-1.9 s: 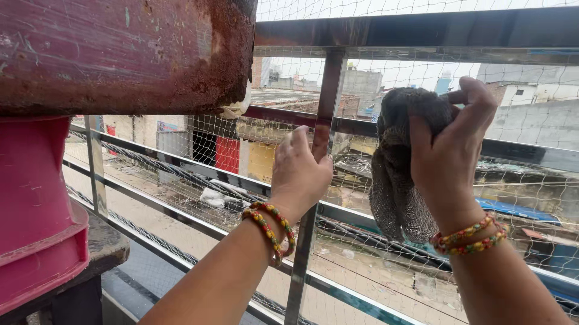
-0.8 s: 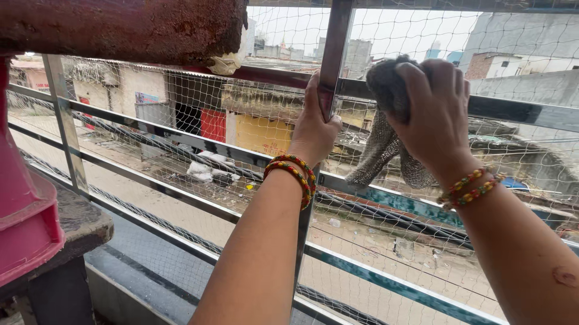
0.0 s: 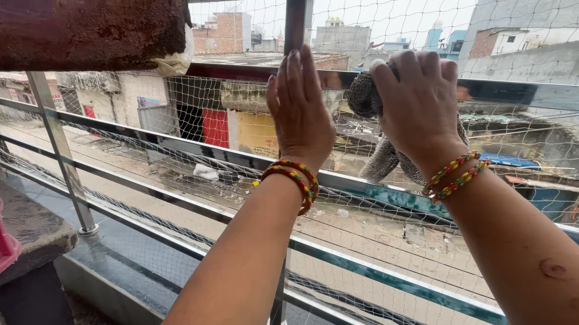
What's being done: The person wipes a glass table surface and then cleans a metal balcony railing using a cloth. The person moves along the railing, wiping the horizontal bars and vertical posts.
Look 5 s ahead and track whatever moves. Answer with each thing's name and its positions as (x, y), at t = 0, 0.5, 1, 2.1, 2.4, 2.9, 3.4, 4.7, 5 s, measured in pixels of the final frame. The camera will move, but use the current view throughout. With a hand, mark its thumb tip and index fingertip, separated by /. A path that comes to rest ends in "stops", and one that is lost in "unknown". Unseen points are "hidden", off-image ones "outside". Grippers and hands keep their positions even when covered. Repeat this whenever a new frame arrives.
grey knitted cloth: (380, 113) (435, 127) outside (492, 141) outside outside outside outside (573, 35)
left hand: (314, 100)/(302, 51) (386, 98)/(394, 89) (389, 90)/(393, 88) (387, 103)/(388, 106) (395, 101)/(379, 99) (549, 110)/(538, 111) (539, 119)/(532, 105) (515, 105)/(505, 105) (520, 107)/(512, 103)
right hand: (386, 88)/(378, 76) (442, 101)/(445, 87) (563, 127)/outside (496, 119)/(498, 89) outside outside outside unknown

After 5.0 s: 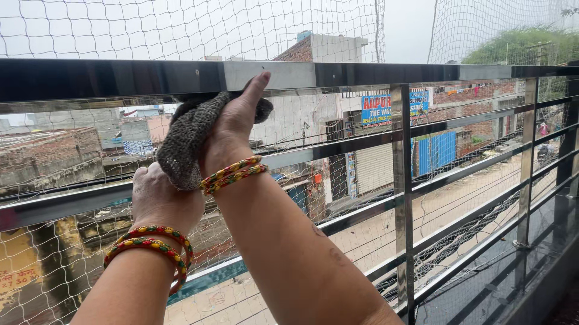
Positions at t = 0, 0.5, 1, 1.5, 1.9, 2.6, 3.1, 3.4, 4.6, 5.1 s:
grey knitted cloth: (192, 134) (206, 138) (329, 119) (366, 114) (282, 119) (144, 146) (24, 162) outside (179, 198) (137, 303)
left hand: (188, 181)/(186, 178) (185, 180)/(180, 180) (174, 184)/(176, 186) (188, 184)/(183, 191) (193, 182)/(193, 180) (62, 237)/(50, 184) outside outside/(4, 205) (28, 220)/(43, 203) (29, 225)/(43, 186)
right hand: (267, 76)/(209, 85) (276, 71)/(229, 81) (392, 67)/(354, 71) (422, 64)/(387, 68) (337, 57)/(305, 68) (196, 63)/(158, 89) (62, 73)/(63, 105) outside (175, 204)/(177, 188) outside/(46, 318)

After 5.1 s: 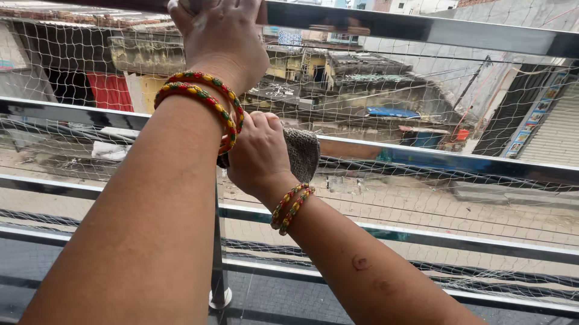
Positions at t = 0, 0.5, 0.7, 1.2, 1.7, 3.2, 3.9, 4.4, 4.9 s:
grey knitted cloth: (297, 152) (300, 154) (314, 159) (364, 168) (495, 192) outside (495, 177) (507, 38) (395, 81)
left hand: (241, 39)/(256, 0) (259, 62)/(248, 12) (303, 102)/(283, 99) (310, 134)/(273, 154) (418, 190)/(384, 185) (480, 226)/(475, 178) (487, 107)/(516, 63) unknown
right hand: (238, 149)/(237, 129) (302, 152)/(304, 133) (316, 153)/(320, 137) (362, 165)/(376, 144) (487, 189)/(515, 161) outside (493, 160)/(514, 120) (489, 55)/outside (394, 41)/(417, 2)

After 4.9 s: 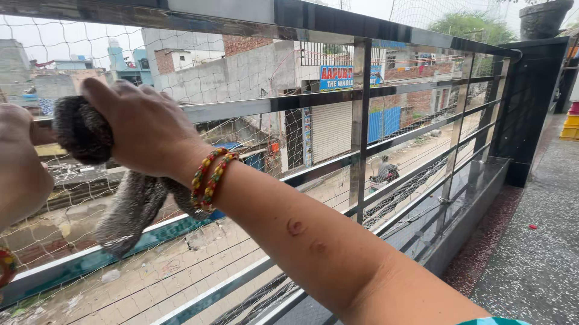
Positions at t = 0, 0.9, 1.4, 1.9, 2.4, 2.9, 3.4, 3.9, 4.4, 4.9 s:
grey knitted cloth: (113, 167) (71, 206) (112, 265) outside (15, 299) outside (46, 284) outside outside outside
left hand: (42, 155)/(28, 123) (26, 147)/(13, 104) (26, 177)/(12, 165) unknown
right hand: (91, 135)/(93, 102) (82, 201)/(65, 169) outside outside outside outside outside outside outside outside

